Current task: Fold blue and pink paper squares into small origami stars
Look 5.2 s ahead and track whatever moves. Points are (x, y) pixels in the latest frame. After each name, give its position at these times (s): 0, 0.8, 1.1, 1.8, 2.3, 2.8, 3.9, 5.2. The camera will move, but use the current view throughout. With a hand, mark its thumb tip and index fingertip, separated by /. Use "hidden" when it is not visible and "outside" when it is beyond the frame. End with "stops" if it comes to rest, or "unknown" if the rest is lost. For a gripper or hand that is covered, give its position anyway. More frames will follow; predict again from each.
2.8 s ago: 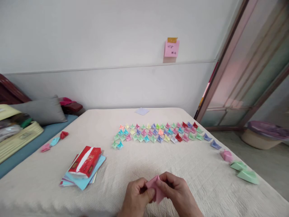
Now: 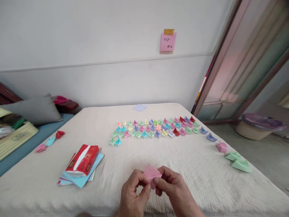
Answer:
pink folded origami paper: (152, 175) (152, 176) (150, 177) (151, 178) (152, 177) (148, 171) (149, 181) (152, 185)
left hand: (152, 182)/(151, 188) (149, 173)/(152, 186) (155, 178)/(155, 186) (153, 180)/(152, 185) (147, 173)/(150, 187) (145, 176)/(146, 184) (152, 180)/(149, 185) (154, 184)/(152, 190)
right hand: (153, 176)/(155, 183) (155, 173)/(157, 183) (154, 175)/(158, 186) (153, 176)/(156, 186) (155, 174)/(160, 185) (156, 171)/(155, 177) (151, 176)/(153, 182) (157, 181)/(156, 182)

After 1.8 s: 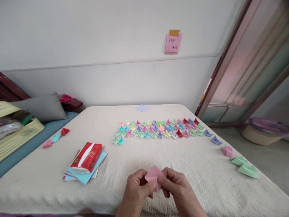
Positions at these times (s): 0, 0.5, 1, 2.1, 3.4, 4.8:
pink folded origami paper: (155, 178) (156, 177) (151, 171) (153, 180) (156, 185) (156, 186)
left hand: (156, 180)/(156, 185) (150, 173)/(153, 186) (149, 175)/(150, 183) (156, 180)/(152, 185) (158, 184)/(155, 190) (158, 185)/(157, 193)
right hand: (157, 176)/(160, 186) (159, 174)/(164, 185) (160, 171)/(159, 177) (155, 176)/(156, 182) (161, 181)/(160, 182) (162, 181)/(162, 189)

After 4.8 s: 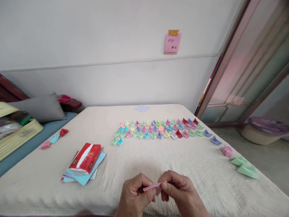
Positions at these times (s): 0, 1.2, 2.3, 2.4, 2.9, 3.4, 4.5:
pink folded origami paper: (154, 187) (156, 187) (153, 182) (154, 180) (155, 181) (156, 182) (154, 186)
left hand: (157, 187)/(156, 195) (152, 181)/(154, 192) (155, 186)/(150, 178) (155, 186)/(154, 179) (155, 184)/(150, 185) (156, 189)/(156, 187) (158, 183)/(162, 188)
right hand: (161, 182)/(161, 191) (160, 180)/(162, 189) (154, 186)/(155, 175) (155, 183)/(158, 174) (154, 183)/(156, 176) (157, 184)/(157, 176) (154, 184)/(156, 182)

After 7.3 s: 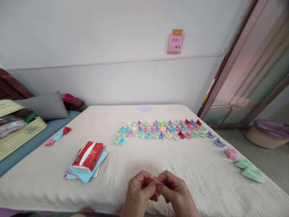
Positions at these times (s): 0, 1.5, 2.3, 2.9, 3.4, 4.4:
left hand: (158, 182)/(156, 185) (156, 186)/(153, 187) (155, 186)/(148, 175) (156, 182)/(150, 174) (156, 177)/(150, 173) (157, 180)/(156, 185)
right hand: (155, 185)/(159, 189) (162, 190)/(158, 191) (157, 183)/(162, 194) (154, 182)/(158, 190) (155, 177)/(160, 189) (159, 187)/(162, 191)

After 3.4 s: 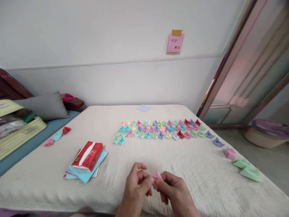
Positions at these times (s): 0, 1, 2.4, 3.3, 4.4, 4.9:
pink folded origami paper: (157, 178) (159, 183) (155, 183) (155, 187) (154, 181) (153, 184)
left hand: (155, 177)/(150, 173) (156, 179)/(156, 185) (156, 180)/(155, 180) (151, 183)/(154, 190) (155, 181)/(156, 179) (156, 182)/(155, 190)
right hand: (155, 177)/(159, 188) (158, 187)/(161, 191) (155, 181)/(158, 184) (158, 188)/(158, 195) (157, 181)/(157, 192) (154, 184)/(156, 194)

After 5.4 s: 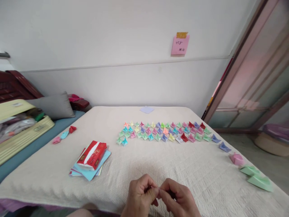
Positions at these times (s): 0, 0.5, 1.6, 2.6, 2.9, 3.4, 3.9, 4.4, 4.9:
pink folded origami paper: (158, 191) (158, 185) (154, 180) (158, 184) (157, 186) (156, 182) (154, 176) stops
left hand: (160, 184)/(157, 194) (155, 172)/(157, 180) (153, 172)/(153, 180) (155, 183)/(160, 188) (155, 181)/(157, 186) (154, 176)/(155, 183) (146, 168)/(147, 174) (144, 165)/(145, 169) (148, 167)/(146, 165)
right hand: (158, 188)/(163, 201) (161, 179)/(166, 191) (162, 183)/(157, 183) (162, 184)/(158, 191) (162, 184)/(157, 190) (165, 181)/(164, 190) (165, 177)/(165, 185) (165, 178)/(166, 186) (165, 180)/(163, 185)

